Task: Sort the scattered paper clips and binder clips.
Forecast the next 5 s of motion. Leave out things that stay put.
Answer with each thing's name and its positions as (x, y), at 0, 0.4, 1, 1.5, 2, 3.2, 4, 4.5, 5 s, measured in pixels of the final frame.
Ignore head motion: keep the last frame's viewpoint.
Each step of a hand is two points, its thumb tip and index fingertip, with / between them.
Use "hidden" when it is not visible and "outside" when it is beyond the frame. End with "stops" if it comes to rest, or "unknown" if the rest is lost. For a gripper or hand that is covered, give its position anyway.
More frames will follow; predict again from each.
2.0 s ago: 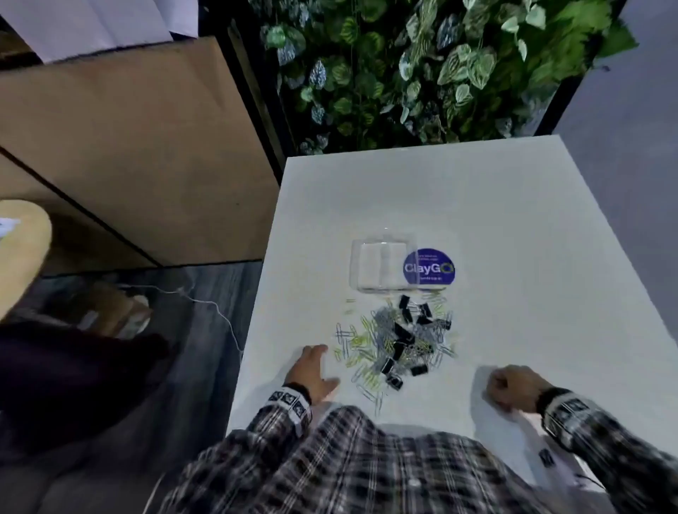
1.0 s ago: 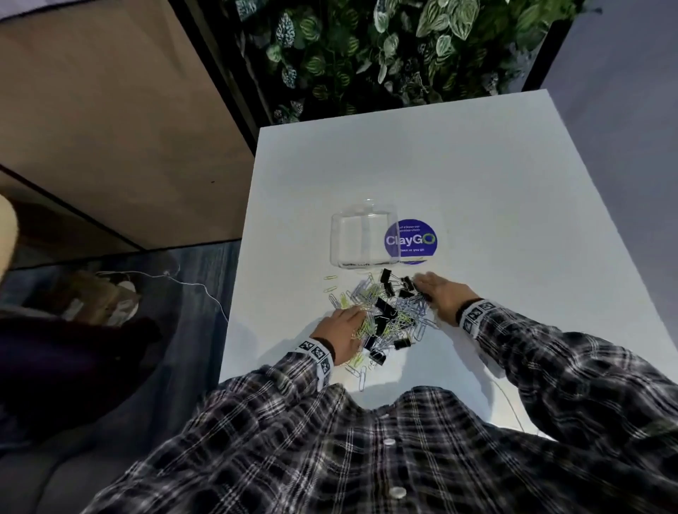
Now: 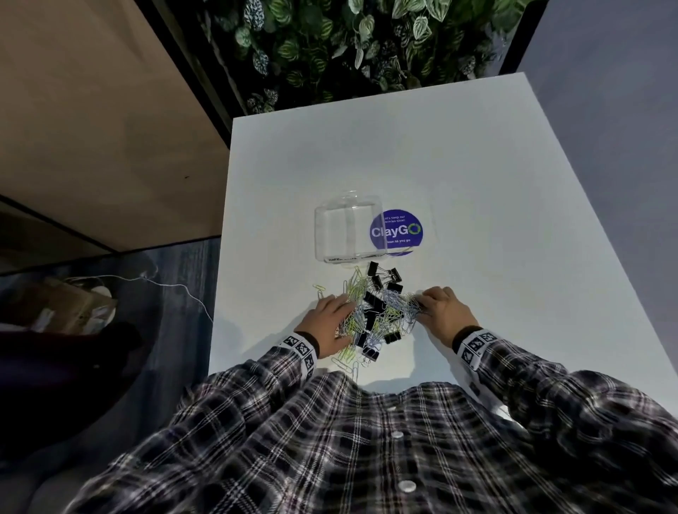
pile of coloured paper clips: (373, 315) (377, 318) (358, 318) (358, 318) (358, 318) (358, 318) (379, 320) (372, 324) (370, 318)
black binder clip: hidden hidden hidden hidden hidden (351, 296) (294, 292) stops
left hand: (351, 337)/(354, 301) (346, 327)/(349, 313) (340, 314)/(347, 306) (316, 282)/(321, 278) (335, 219)/(338, 215) (361, 305)/(359, 293) (357, 341)/(357, 299) (345, 346)/(348, 315) (350, 330)/(351, 319)
right hand: (417, 313)/(416, 297) (429, 310)/(431, 315) (381, 286)/(382, 286) (339, 228)/(343, 231) (385, 236)/(383, 241) (407, 320)/(400, 299) (426, 313)/(417, 300) (406, 317)/(392, 297) (407, 312)/(395, 306)

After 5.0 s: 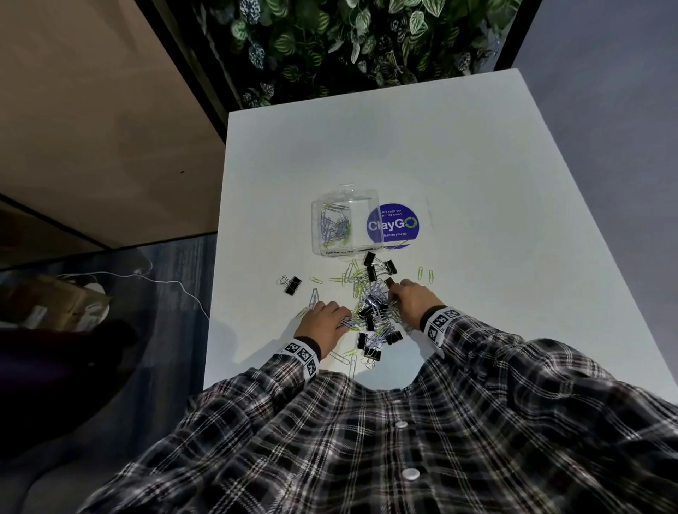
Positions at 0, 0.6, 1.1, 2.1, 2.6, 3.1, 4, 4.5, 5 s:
pile of coloured paper clips: (368, 307) (364, 288) (364, 288) (364, 288) (364, 288) (390, 305) (388, 318) (408, 325) (393, 325)
left hand: (347, 323)/(348, 312) (336, 277)/(333, 271) (330, 226)/(328, 220) (332, 249)/(329, 258) (337, 248)/(334, 235) (347, 307)/(361, 282) (366, 321)/(366, 308) (376, 331)/(384, 313) (380, 332)/(382, 311)
right hand: (403, 304)/(392, 298) (394, 280)/(392, 272) (363, 239)/(363, 235) (458, 272)/(452, 272) (434, 294)/(421, 264) (427, 323)/(420, 329) (420, 327)/(410, 314) (424, 350)/(419, 312) (418, 346)/(414, 307)

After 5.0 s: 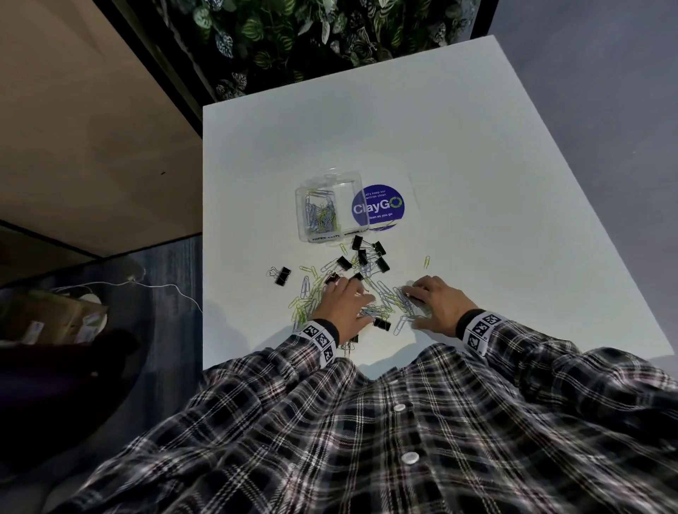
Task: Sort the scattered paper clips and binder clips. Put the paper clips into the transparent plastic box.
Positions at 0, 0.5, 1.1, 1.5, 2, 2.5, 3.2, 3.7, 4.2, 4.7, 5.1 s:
pile of coloured paper clips: (383, 299) (383, 299) (383, 299) (383, 299) (383, 299) (383, 299) (346, 306) stops
black binder clip: hidden hidden (338, 304) (338, 305) (257, 289) (267, 296) stops
black binder clip: (381, 323) (411, 302) (405, 292) (411, 289) (461, 238) (466, 249) stops
left hand: (372, 314)/(373, 293) (359, 298)/(356, 297) (325, 300)/(321, 290) (343, 310)/(344, 289) (268, 290)/(259, 282) (316, 322)/(319, 289) (318, 341)/(307, 307) (324, 340)/(316, 300) (332, 314)/(325, 292) (313, 307)/(321, 302) (293, 280)/(299, 277)
right hand: (411, 324)/(404, 286) (413, 315)/(404, 290) (411, 304)/(400, 281) (415, 297)/(411, 288) (459, 237)/(464, 236) (441, 265)/(436, 249) (417, 335)/(424, 303) (378, 328)/(374, 285) (375, 304)/(374, 288) (388, 298)/(389, 303) (351, 244)/(350, 237)

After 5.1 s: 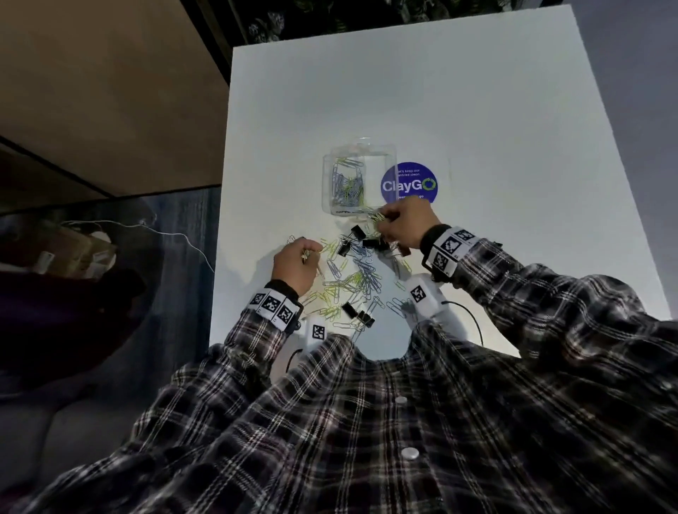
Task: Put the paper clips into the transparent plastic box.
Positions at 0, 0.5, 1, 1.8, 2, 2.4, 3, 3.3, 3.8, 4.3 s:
pile of coloured paper clips: (355, 286) (355, 286) (355, 286) (355, 286) (355, 286) (355, 286) (355, 286) (355, 286) (374, 282) (383, 283)
bunch of black binder clips: (394, 233) (394, 233) (394, 233) (419, 235) (431, 233) (443, 224) (448, 228) stops
black binder clip: hidden hidden hidden hidden hidden (342, 260) (318, 243) (295, 230) stops
black binder clip: hidden hidden hidden (365, 245) (360, 239) (325, 228) stops
black binder clip: (372, 252) (372, 252) (372, 252) (372, 252) (372, 252) (372, 252) (383, 236) (448, 225) hidden hidden
black binder clip: hidden hidden hidden (387, 260) (387, 260) (387, 260) (387, 260) (387, 260) (387, 260) (421, 239)
left hand: (313, 253)/(319, 250) (313, 165)/(318, 159) (349, 163)/(356, 159) (364, 247)/(366, 240) (361, 242)/(363, 236) (332, 230)/(327, 220) (327, 247)/(319, 232) (304, 233)/(294, 221) (349, 273)/(362, 252) (357, 280)/(382, 251)
right hand: (379, 224)/(379, 216) (345, 169)/(350, 167) (414, 213)/(404, 210) (433, 247)/(427, 236) (442, 244)/(441, 234) (457, 231)/(452, 220) (377, 240)/(386, 230) (450, 232)/(448, 220) (399, 273)/(403, 253) (419, 247)/(424, 240)

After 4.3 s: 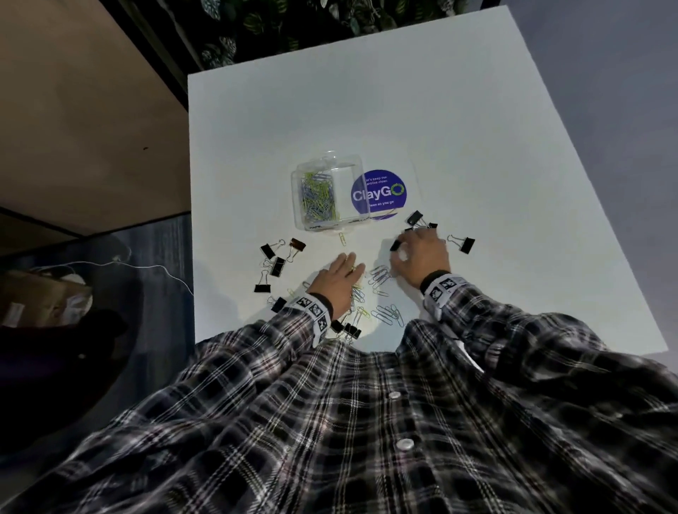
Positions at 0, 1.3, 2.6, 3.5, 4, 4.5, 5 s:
pile of coloured paper clips: (366, 294) (335, 306) (338, 308) (338, 308) (344, 304) stops
black binder clip: (337, 326) (337, 326) (272, 301) stops
black binder clip: (352, 331) (352, 331) (350, 330) (435, 261) stops
left hand: (339, 293)/(360, 261) (312, 338)/(308, 326) (279, 309)/(274, 298) (310, 358)/(305, 361) (325, 322)/(320, 326) (309, 314)/(316, 296) (308, 317)/(315, 295)
right hand: (395, 253)/(399, 245) (364, 281)/(340, 259) (352, 336)/(343, 327) (436, 320)/(441, 329) (377, 324)/(380, 331) (370, 325)/(352, 333) (379, 302)/(364, 275)

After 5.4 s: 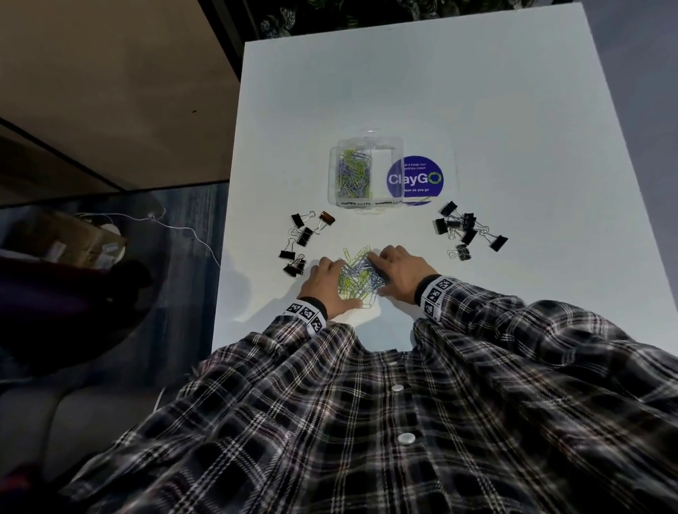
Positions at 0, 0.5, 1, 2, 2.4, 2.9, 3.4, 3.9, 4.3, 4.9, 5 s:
left hand: (361, 301)/(342, 261) (352, 282)/(351, 268) (345, 266)/(344, 263) (348, 163)/(344, 162) (347, 178)/(353, 165) (338, 329)/(328, 319) (356, 305)/(344, 288) (357, 295)/(348, 257) (364, 290)/(357, 258) (356, 278)/(350, 271) (355, 276)/(351, 270)
right hand: (381, 292)/(372, 255) (382, 268)/(380, 268) (388, 258)/(393, 268) (388, 170)/(381, 175) (413, 233)/(405, 234) (411, 335)/(421, 331) (389, 313)/(381, 320) (384, 288)/(381, 283) (391, 273)/(381, 266) (371, 271)/(370, 266) (375, 267)/(374, 265)

